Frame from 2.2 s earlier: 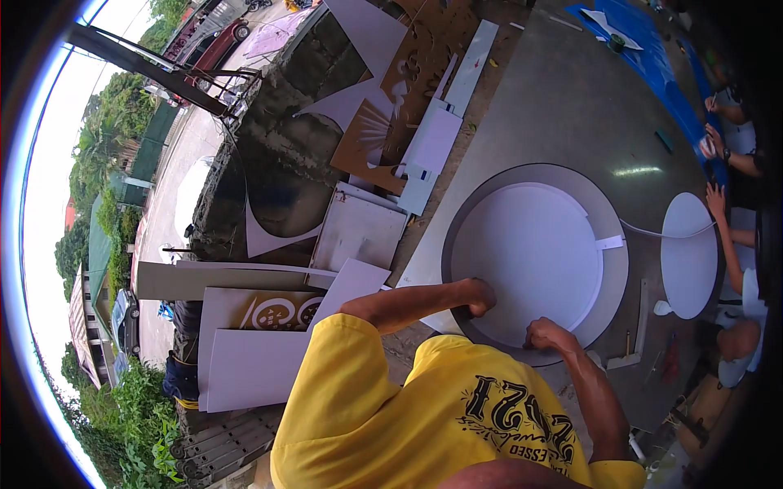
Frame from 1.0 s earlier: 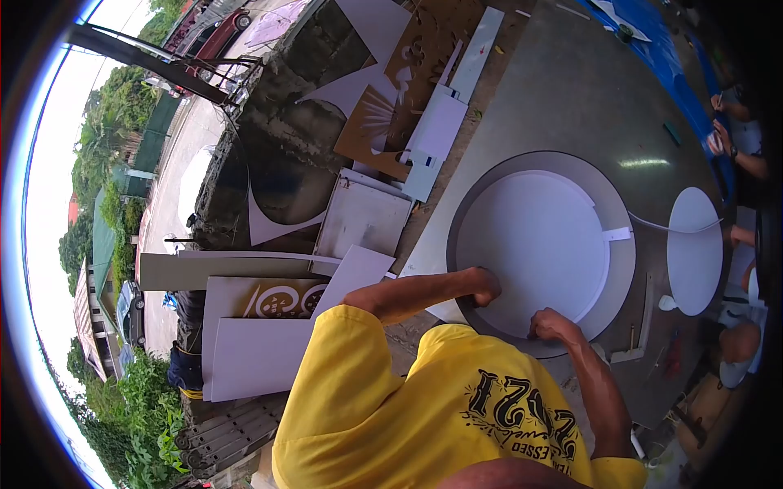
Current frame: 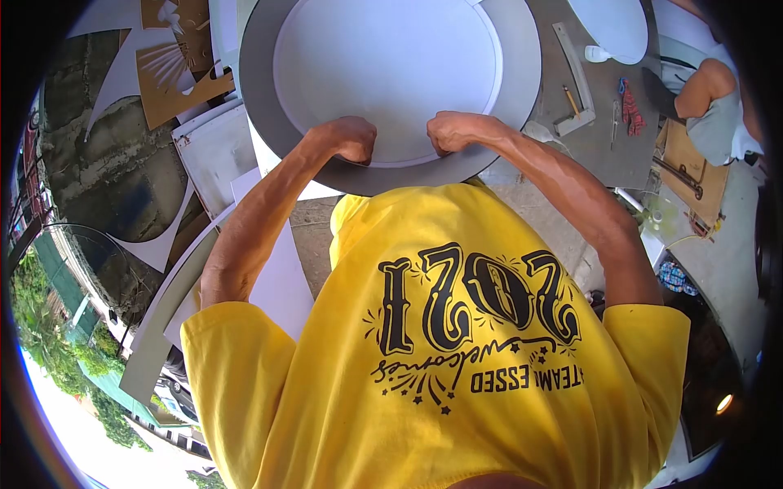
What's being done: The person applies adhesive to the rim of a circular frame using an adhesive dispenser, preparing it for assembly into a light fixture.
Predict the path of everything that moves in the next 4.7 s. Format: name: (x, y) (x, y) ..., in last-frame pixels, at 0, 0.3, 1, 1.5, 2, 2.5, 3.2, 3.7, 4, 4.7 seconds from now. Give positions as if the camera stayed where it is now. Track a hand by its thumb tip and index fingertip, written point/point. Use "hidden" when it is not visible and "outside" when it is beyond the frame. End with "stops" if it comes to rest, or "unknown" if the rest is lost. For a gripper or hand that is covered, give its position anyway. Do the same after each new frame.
left hand: (363, 154)/(357, 153) (364, 157)/(360, 157) (327, 138)/(327, 136) (317, 129)/(319, 127) (347, 148)/(347, 145) (370, 158)/(363, 156) (286, 146)/(230, 136) (315, 158)/(298, 139) (282, 144)/(276, 125) (368, 110)/(382, 108)
right hand: (450, 146)/(452, 148) (447, 149)/(448, 155) (446, 150)/(442, 158) (447, 150)/(443, 158) (442, 152)/(437, 160) (408, 166)/(410, 167) (447, 144)/(447, 152) (467, 116)/(450, 114) (500, 140)/(487, 127) (528, 183)/(534, 174)

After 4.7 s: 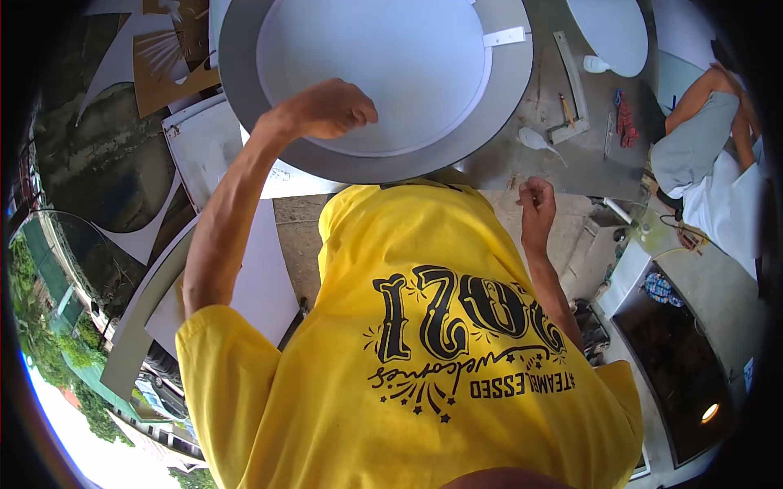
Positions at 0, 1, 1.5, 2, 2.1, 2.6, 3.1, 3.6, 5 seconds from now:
white adhesive bottle with long nozzle: (532, 138) (539, 143) (465, 147) (415, 151) (413, 152) (406, 151) (411, 153) (416, 151) (424, 145)
left hand: (360, 107)/(374, 105) (357, 163)/(373, 165) (357, 159)/(374, 161) (357, 155)/(377, 149) (358, 154)/(378, 149) (359, 155)/(377, 155) (359, 155)/(377, 152) stops
right hand: (519, 190)/(525, 181) (528, 148)/(533, 142) (488, 158)/(479, 134) (436, 150)/(438, 149) (434, 147)/(437, 148) (423, 144)/(435, 147) (433, 147)/(435, 148) (431, 143)/(445, 149) (444, 138)/(448, 139)

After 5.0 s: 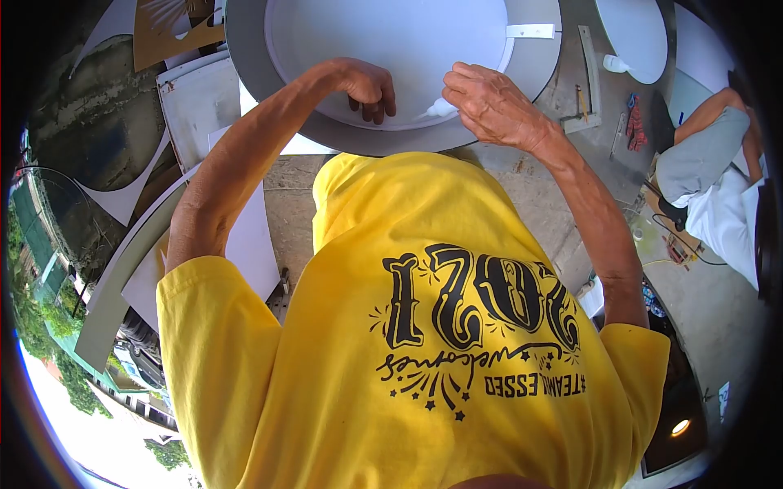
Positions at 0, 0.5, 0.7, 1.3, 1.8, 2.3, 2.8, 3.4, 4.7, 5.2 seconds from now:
white adhesive bottle with long nozzle: (443, 108) (449, 107) (451, 108) (476, 90) (653, 135) (680, 188) (617, 136) (549, 124) stops
right hand: (465, 103)/(469, 104) (476, 103)/(468, 101) (478, 103)/(469, 100) (497, 93)/(488, 82) (647, 152)/(648, 123) (667, 197)/(676, 176) (607, 142)/(615, 130) (539, 128)/(547, 126) (419, 125)/(405, 128) (414, 129)/(414, 134)

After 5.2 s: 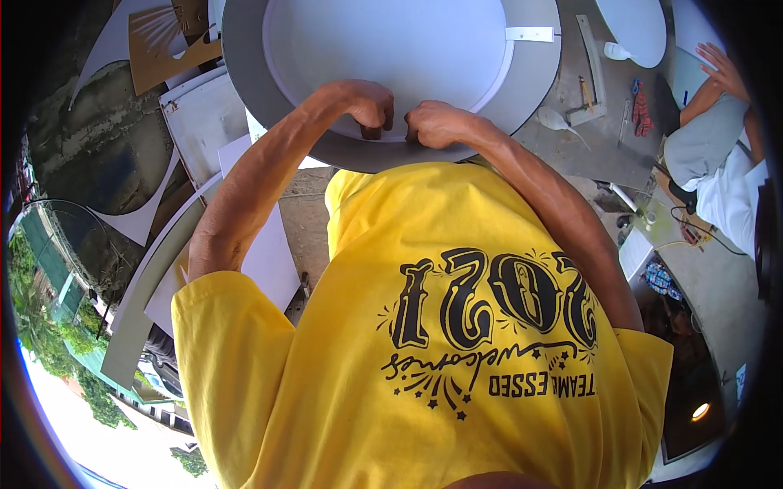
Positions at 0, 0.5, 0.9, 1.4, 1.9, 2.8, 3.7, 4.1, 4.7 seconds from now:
left hand: (370, 135)/(386, 128) (365, 134)/(373, 136) (367, 136)/(378, 132) (364, 137)/(369, 132) (365, 135)/(365, 130) (360, 132)/(362, 132) (358, 128)/(360, 127) (356, 129)/(359, 128) (389, 141)/(389, 139)
right hand: (421, 136)/(422, 140) (424, 136)/(421, 141) (425, 139)/(416, 145) (410, 139)/(390, 148) (412, 137)/(387, 149) (414, 137)/(388, 152) (435, 135)/(440, 135) (440, 128)/(436, 132) (438, 129)/(433, 134)

